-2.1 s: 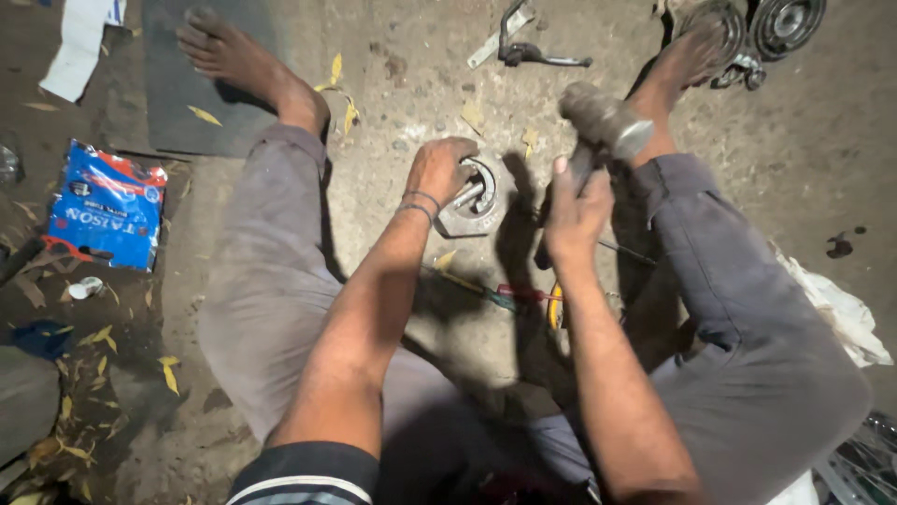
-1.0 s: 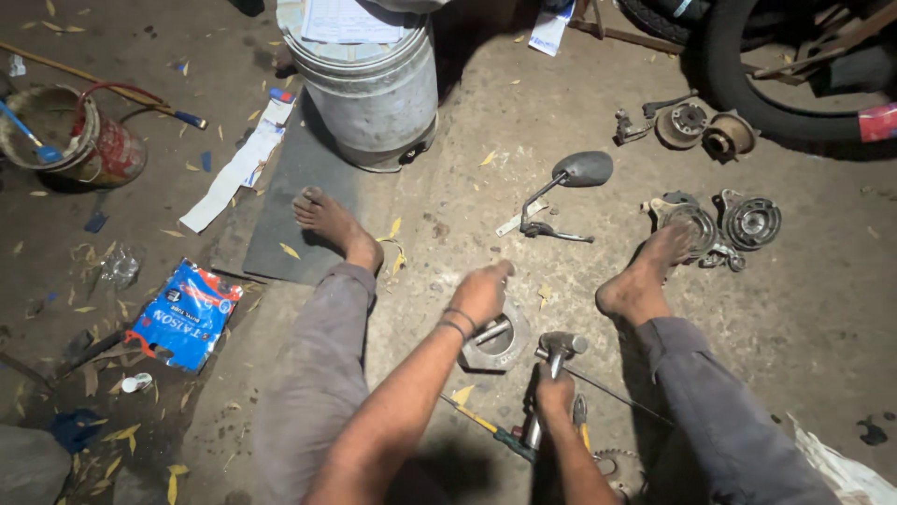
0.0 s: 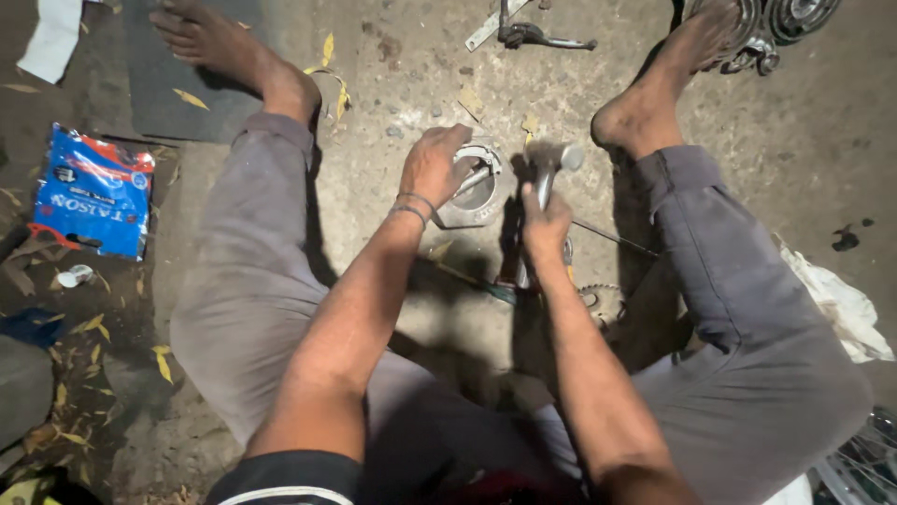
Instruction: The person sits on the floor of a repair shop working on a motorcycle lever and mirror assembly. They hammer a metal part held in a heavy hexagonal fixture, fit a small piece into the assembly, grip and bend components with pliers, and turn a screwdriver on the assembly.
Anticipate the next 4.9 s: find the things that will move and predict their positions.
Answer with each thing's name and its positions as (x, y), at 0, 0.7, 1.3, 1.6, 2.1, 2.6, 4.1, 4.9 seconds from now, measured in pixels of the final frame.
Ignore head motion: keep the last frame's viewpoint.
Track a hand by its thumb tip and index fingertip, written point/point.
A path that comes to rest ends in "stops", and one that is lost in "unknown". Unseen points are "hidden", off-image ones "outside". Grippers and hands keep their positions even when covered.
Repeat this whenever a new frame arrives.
steel-handled hammer: (547, 177) (547, 147) (545, 151) (523, 186) (537, 197) (517, 263) (517, 263) (550, 194)
curved metal brake shoe with tan lining: (481, 154) (478, 153) (476, 155) (472, 159) (470, 161) (502, 148) (464, 125) (458, 158)
left hand: (475, 159)/(471, 132) (476, 155)/(475, 126) (477, 160)/(476, 129) (475, 165)/(473, 130) (469, 165)/(462, 140) (501, 159)/(492, 131) (466, 140)/(454, 106) (459, 164)/(459, 145)
right hand: (528, 179)/(532, 197) (527, 171)/(531, 187) (523, 170)/(526, 186) (501, 191)/(507, 200) (522, 214)/(539, 213) (532, 158)/(522, 148) (495, 161)/(504, 156) (541, 198)/(547, 213)

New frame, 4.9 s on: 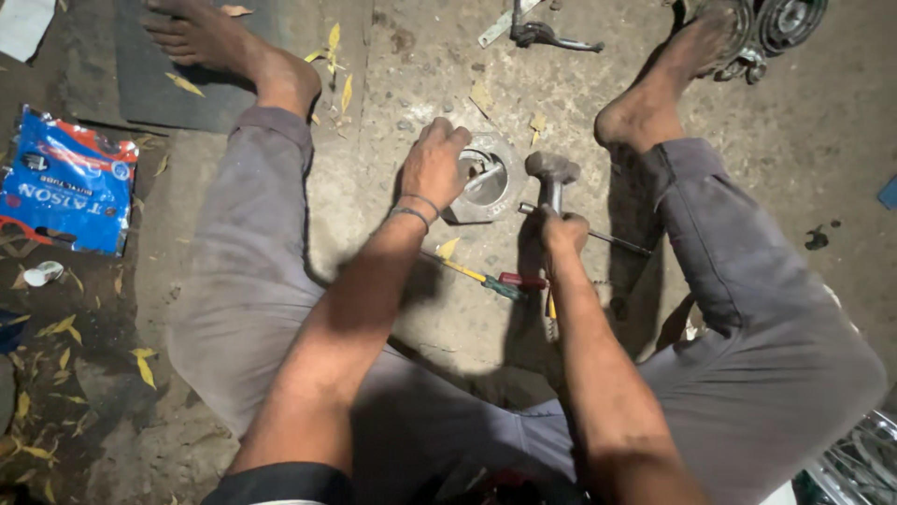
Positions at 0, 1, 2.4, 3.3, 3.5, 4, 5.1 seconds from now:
steel-handled hammer: (551, 192) (507, 155) (538, 215) (522, 257) stops
curved metal brake shoe with tan lining: (467, 154) (474, 145) (460, 148) (491, 177) (488, 164) (502, 145) (504, 141)
left hand: (467, 160)/(468, 141) (473, 153)/(469, 141) (466, 151)/(455, 125) (502, 209)/(504, 150) (500, 195)/(501, 145) (509, 146)/(508, 142) (516, 139)/(511, 133)
right hand: (543, 196)/(547, 211) (505, 173)/(500, 200) (512, 230)/(533, 232) (526, 143)/(512, 137) (523, 141)/(517, 126) (518, 139)/(511, 110) (520, 135)/(506, 130)

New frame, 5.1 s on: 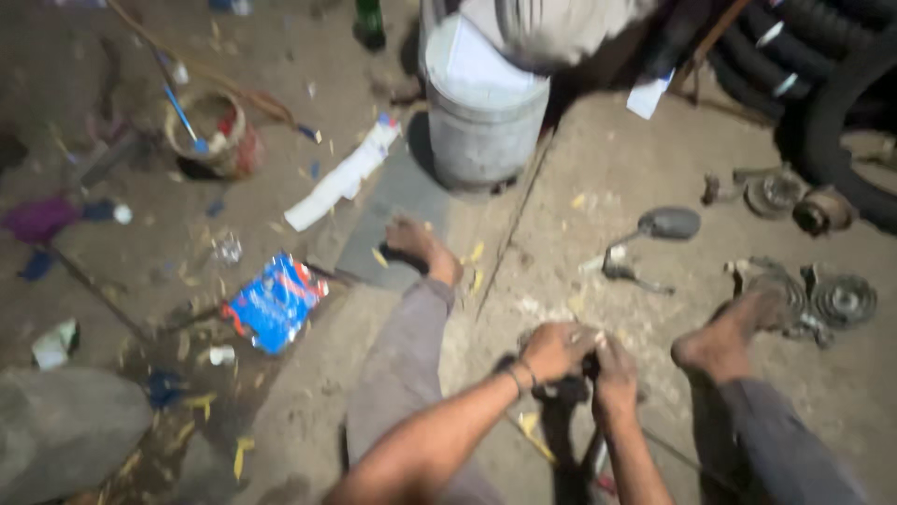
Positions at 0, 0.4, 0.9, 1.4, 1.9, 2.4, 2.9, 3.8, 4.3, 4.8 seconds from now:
curved metal brake shoe with tan lining: (589, 341) (594, 349) (594, 349) (567, 349) (545, 335) (574, 337) (568, 343) (566, 336) (576, 303) (569, 337)
yellow-handled pliers: (650, 489) (650, 489) (650, 489) (650, 489) (650, 489) (629, 495) (627, 497) (640, 493) (656, 414) (636, 377)
left hand: (599, 339)/(595, 336) (595, 344)/(591, 344) (601, 351)/(592, 352) (572, 331)/(571, 335) (561, 311)/(555, 323) (588, 338)/(582, 318) (585, 332)/(576, 322) (574, 305)/(586, 314) (570, 289)/(569, 281) (583, 314)/(577, 305)
right hand: (602, 339)/(591, 334) (606, 340)/(594, 338) (607, 346)/(593, 344) (589, 348)/(579, 352) (683, 407)/(687, 410) (612, 501)/(624, 504) (619, 503)/(631, 500) (622, 455)/(623, 465) (638, 423)/(628, 432) (624, 404)/(636, 376)

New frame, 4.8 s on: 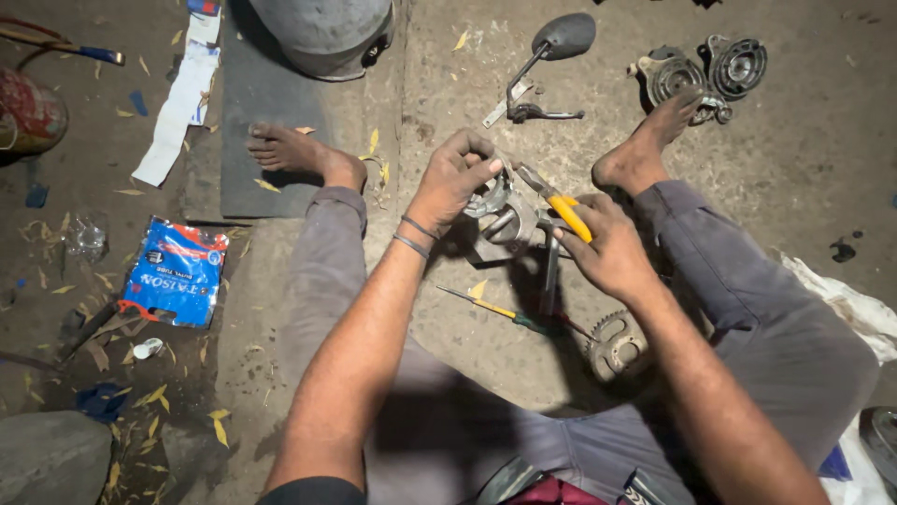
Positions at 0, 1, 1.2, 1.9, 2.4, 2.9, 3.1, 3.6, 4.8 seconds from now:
curved metal brake shoe with tan lining: (491, 194) (502, 199) (497, 187) (504, 185) (518, 195) (492, 159) (494, 175) (442, 151) hidden
yellow-handled pliers: (559, 208) (560, 217) (575, 233) (551, 227) (549, 243) (556, 250) (546, 259) (524, 320) (551, 342)
left hand: (497, 165)/(490, 157) (504, 158)/(512, 160) (494, 150)/(504, 147) (531, 188)/(507, 163) (531, 198)/(510, 179) (500, 178)/(507, 149) (503, 165)/(500, 151) (429, 142)/(433, 127) (356, 123)/(343, 99)
right hand: (558, 238)/(563, 207) (560, 245)/(569, 237) (562, 258)/(569, 247) (552, 253)/(564, 229) (546, 266)/(556, 253) (548, 271)/(560, 270) (542, 282)/(550, 283) (533, 314)/(538, 298) (594, 302)/(593, 281)

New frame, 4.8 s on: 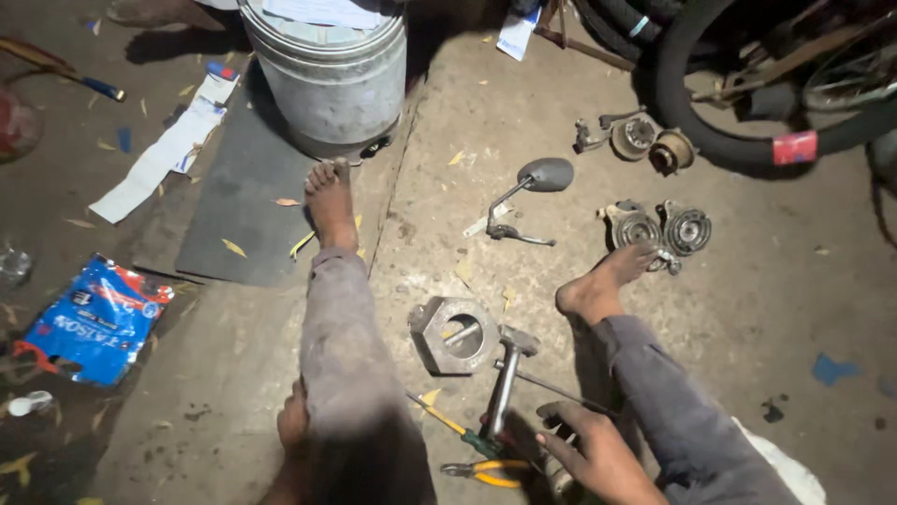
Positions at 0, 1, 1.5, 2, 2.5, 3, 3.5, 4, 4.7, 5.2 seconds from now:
curved metal brake shoe with tan lining: hidden hidden hidden hidden hidden (328, 455) (231, 442) (484, 443) (593, 381) (547, 364)
left hand: (338, 210)/(331, 187) (342, 168)/(344, 149) (316, 358)/(308, 344) (324, 451)/(315, 440) (328, 476)/(312, 450) (332, 444)/(332, 440) (207, 461)/(183, 377) (464, 459)/(452, 407) (573, 381)/(573, 347) (505, 296)/(508, 271)
right hand: (543, 439)/(544, 415) (550, 434)/(551, 414) (544, 438)/(545, 415) (557, 412)/(558, 394) (583, 351)/(578, 344) (591, 373)/(588, 351) (561, 485)/(563, 445) (547, 503)/(553, 446) (589, 418)/(602, 394) (546, 385)/(558, 371)

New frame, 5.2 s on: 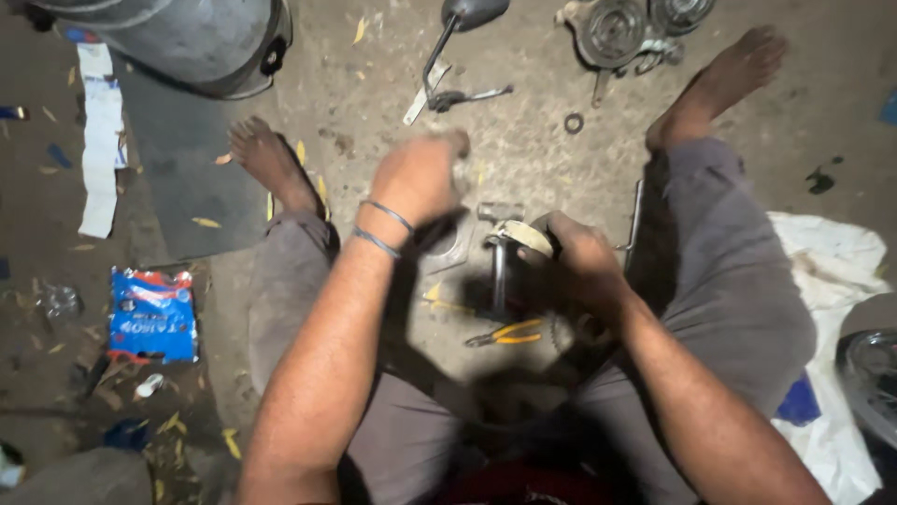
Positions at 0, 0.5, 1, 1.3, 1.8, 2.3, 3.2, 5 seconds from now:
curved metal brake shoe with tan lining: (521, 236) (492, 174) (464, 115) hidden hidden hidden hidden hidden
left hand: (459, 181)/(455, 151) (244, 81)/(260, 87) unknown
right hand: (523, 257)/(536, 238) (491, 188)/(508, 167) (448, 82)/(457, 86) (397, 112)/(407, 124) (404, 112)/(392, 127) (398, 97)/(422, 105) (458, 123)/(457, 81) (525, 194)/(533, 186)

